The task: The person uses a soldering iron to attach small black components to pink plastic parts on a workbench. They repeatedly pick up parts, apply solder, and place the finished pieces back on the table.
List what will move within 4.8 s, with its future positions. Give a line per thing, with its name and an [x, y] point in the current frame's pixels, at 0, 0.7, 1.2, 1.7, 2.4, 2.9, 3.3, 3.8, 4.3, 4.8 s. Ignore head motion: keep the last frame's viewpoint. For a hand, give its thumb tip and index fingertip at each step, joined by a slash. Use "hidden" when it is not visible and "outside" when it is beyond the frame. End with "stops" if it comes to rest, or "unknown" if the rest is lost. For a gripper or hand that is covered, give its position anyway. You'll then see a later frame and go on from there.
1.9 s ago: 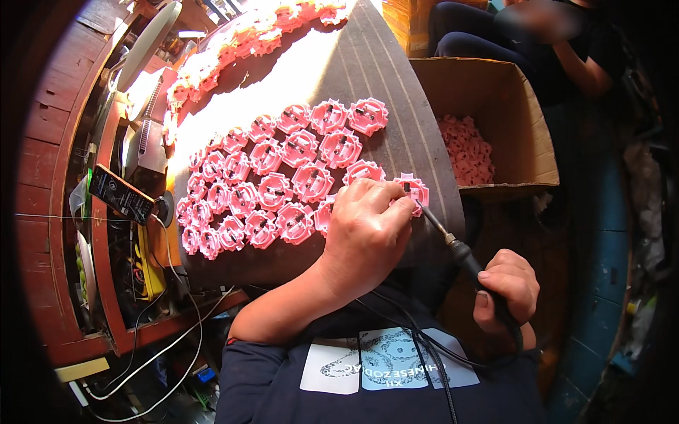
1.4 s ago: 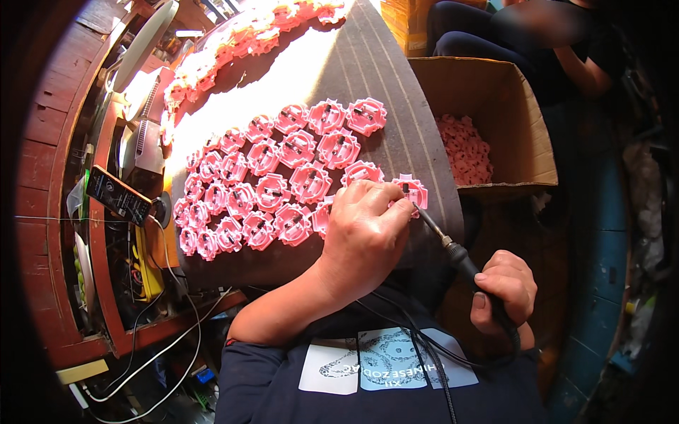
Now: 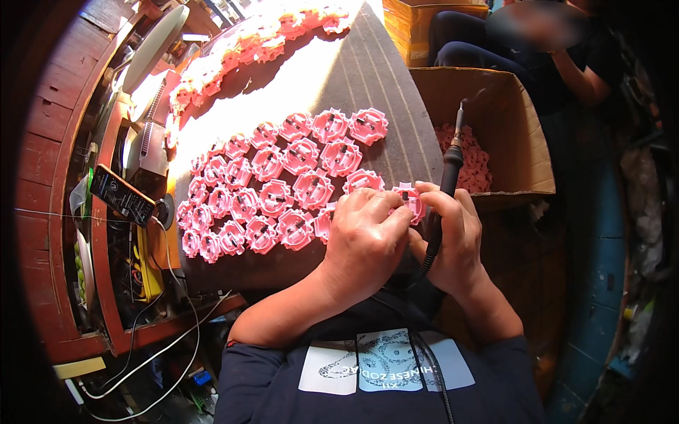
black soldering iron: [451, 170] [470, 150] [446, 179] [445, 179] [445, 195] [462, 243] [450, 267] [449, 268] [460, 214] [437, 188]
pink plastic part: [408, 202] [419, 176] stops
pink plastic part: [364, 182] [370, 188] [391, 213] [397, 204] [398, 204] [398, 207] stops
left hand: [402, 223]/[409, 212] [372, 217]/[373, 197] [388, 240]/[383, 229] [391, 235]/[403, 220] [394, 228]/[398, 219] stops
right hand: [410, 227]/[424, 194] [423, 199]/[440, 166] [408, 228]/[415, 215] [407, 231]/[417, 216] [405, 237]/[415, 227] [454, 301]/[469, 256] [456, 292]/[457, 283] [456, 293]/[455, 284] [439, 249]/[442, 234] [402, 237]/[413, 209]

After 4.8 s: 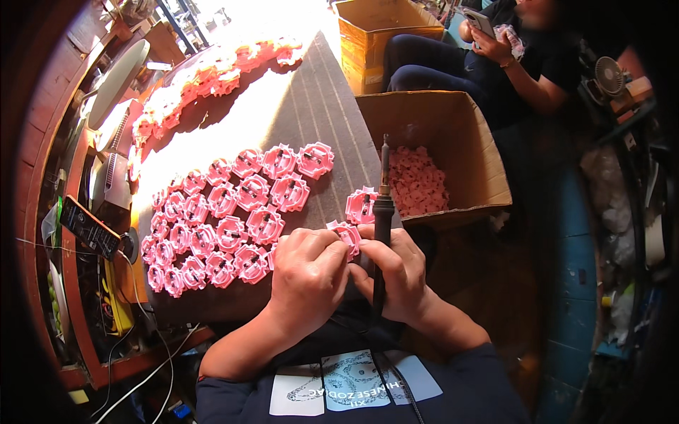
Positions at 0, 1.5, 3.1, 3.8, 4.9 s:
black soldering iron: [383, 215] [378, 225] [356, 250] [373, 253] [383, 301]
pink plastic part: [345, 238] [339, 225] stops
pink plastic part: [273, 258] [289, 253] [321, 250] stops
left hand: [345, 260]/[345, 252] [307, 279]/[305, 264] [327, 269]/[328, 259] stops
right hand: [353, 265]/[359, 239] [346, 269]/[356, 255] [338, 287]/[334, 283] [361, 313]/[366, 273] [395, 334]/[388, 314]

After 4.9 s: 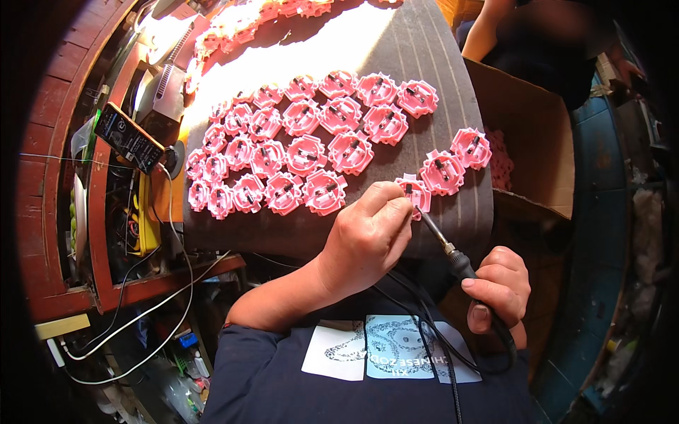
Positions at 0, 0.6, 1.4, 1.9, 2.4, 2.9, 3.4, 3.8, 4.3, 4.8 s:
black soldering iron: [463, 266] [482, 219] [448, 175] [443, 168] [456, 160] [482, 137] [458, 182] [450, 183] [461, 169] [457, 196]
pink plastic part: [414, 195] [413, 196] [411, 195] [412, 194] [419, 186] [445, 155] stops
pink plastic part: [350, 153] [350, 153] [350, 153] [350, 153] [355, 150] [397, 174] [409, 183] [413, 187] stops
left hand: [406, 219]/[410, 208] [406, 220]/[411, 206] [408, 219]/[413, 205] [407, 220]/[415, 204] [361, 180]/[359, 160] [406, 208]/[408, 187] [403, 218]/[414, 189] [405, 229]/[420, 193] [415, 221]/[426, 201] [413, 215]/[419, 200]
right hand: [465, 305]/[465, 282] [463, 254]/[475, 238] [415, 223]/[425, 201] [413, 223]/[420, 190] [425, 208]/[431, 178] [450, 180]/[461, 146] [421, 221]/[438, 207] [414, 220]/[428, 209] [428, 214]/[442, 197] [421, 229]/[432, 222]

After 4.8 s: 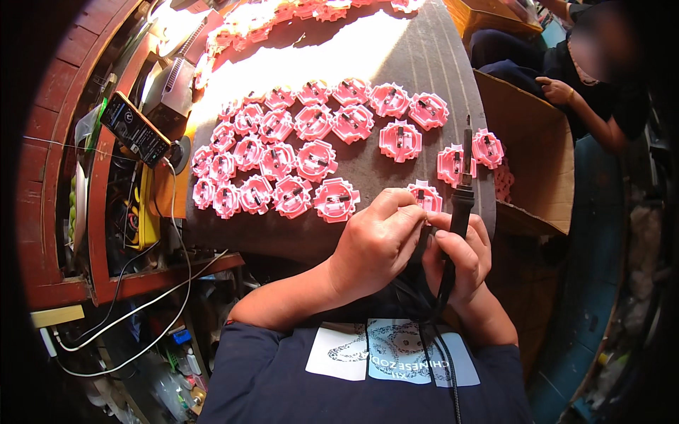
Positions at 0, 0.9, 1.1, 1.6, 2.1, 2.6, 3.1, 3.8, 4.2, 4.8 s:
black soldering iron: [462, 208] [467, 271] [466, 273] [465, 274] [487, 250] [471, 187] [462, 178] [456, 174] [486, 155] [456, 189]
pink plastic part: [423, 198] [423, 203] [423, 202] [426, 204] [425, 204] [424, 203] [423, 202] [426, 204] [444, 174] [450, 182]
pink plastic part: [400, 141] [400, 141] [400, 141] [400, 141] [400, 141] [400, 141] [400, 141] [400, 141] [404, 146] [417, 194]
left hand: [417, 224]/[424, 210] [411, 230]/[423, 216] [411, 229]/[424, 216] [408, 229]/[422, 215] [407, 229]/[421, 216] [411, 226]/[424, 213] [409, 232]/[426, 209] [398, 210]/[410, 192] [383, 165]/[386, 159] [404, 225]/[414, 208]
right hand: [425, 239]/[437, 233] [464, 298]/[478, 284] [464, 297]/[475, 286] [464, 296]/[473, 287] [468, 273]/[482, 259] [424, 233]/[443, 211] [420, 229]/[437, 202] [421, 223]/[433, 196] [443, 195]/[456, 165] [419, 229]/[426, 209]

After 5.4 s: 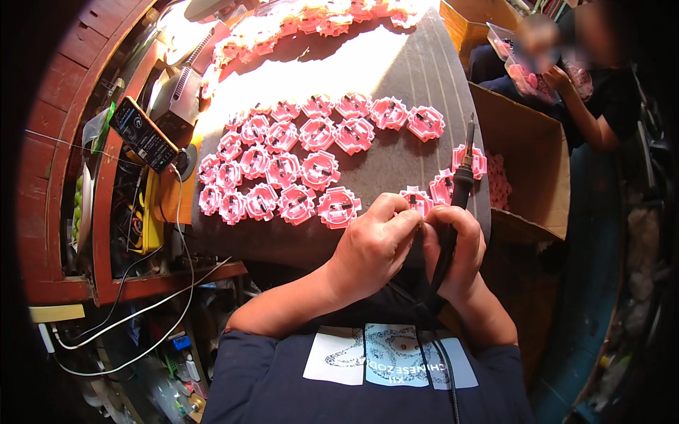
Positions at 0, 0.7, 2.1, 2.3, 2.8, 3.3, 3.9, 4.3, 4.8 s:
black soldering iron: [462, 188] [457, 204] [459, 270] [467, 266] [467, 204] [444, 176] [449, 167] [521, 131] [477, 180]
pink plastic part: [416, 202] [416, 203] [417, 207] [415, 207] [417, 207] [416, 206] [429, 195] [487, 144] hidden
pink plastic part: [425, 123] [425, 123] [425, 123] [425, 123] [425, 123] [425, 123] [425, 123] [432, 121] [442, 187]
left hand: [410, 232]/[422, 214] [409, 232]/[419, 216] [407, 232]/[417, 220] [407, 232]/[416, 219] [407, 230]/[416, 218] [408, 230]/[418, 216] [424, 214]/[435, 199] [415, 150]/[423, 138] [428, 205]/[427, 197]
right hand: [424, 227]/[439, 212] [420, 235]/[432, 226] [462, 295]/[464, 282] [463, 293]/[471, 278] [435, 240]/[444, 219] [415, 233]/[422, 196] [429, 211]/[432, 183] [487, 159]/[503, 135] [438, 214]/[453, 197]

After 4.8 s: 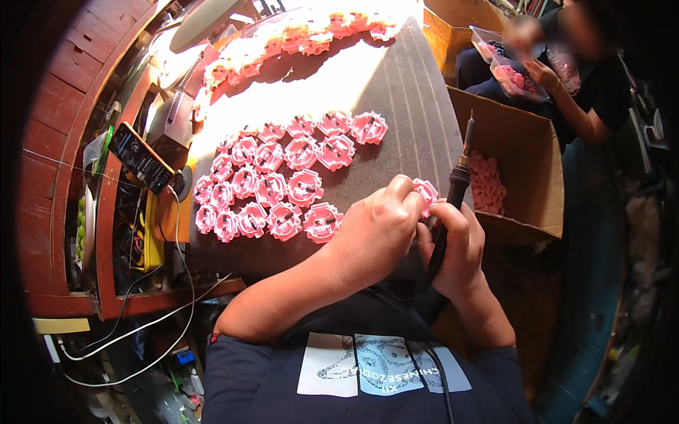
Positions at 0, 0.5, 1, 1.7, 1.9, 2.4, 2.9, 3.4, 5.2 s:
black soldering iron: [458, 187] [449, 193] [448, 191] [447, 214] [443, 213] [466, 256] [456, 273] [465, 260] [430, 194]
pink plastic part: [424, 196] [413, 210] [409, 214] stops
left hand: [413, 215]/[410, 207] [406, 237]/[416, 216] [409, 242]/[417, 229] [408, 236]/[414, 225] [408, 236]/[412, 225] [406, 236]/[409, 227] [404, 235]/[408, 228] [405, 235]/[409, 228] [407, 235]/[412, 222]
right hand: [423, 223]/[434, 206] [424, 230]/[428, 216] [421, 233]/[428, 213] [417, 245]/[425, 234] [415, 246]/[423, 233] [459, 296]/[471, 262] [459, 295]/[462, 279] [462, 291]/[472, 270] [411, 241]/[415, 209]

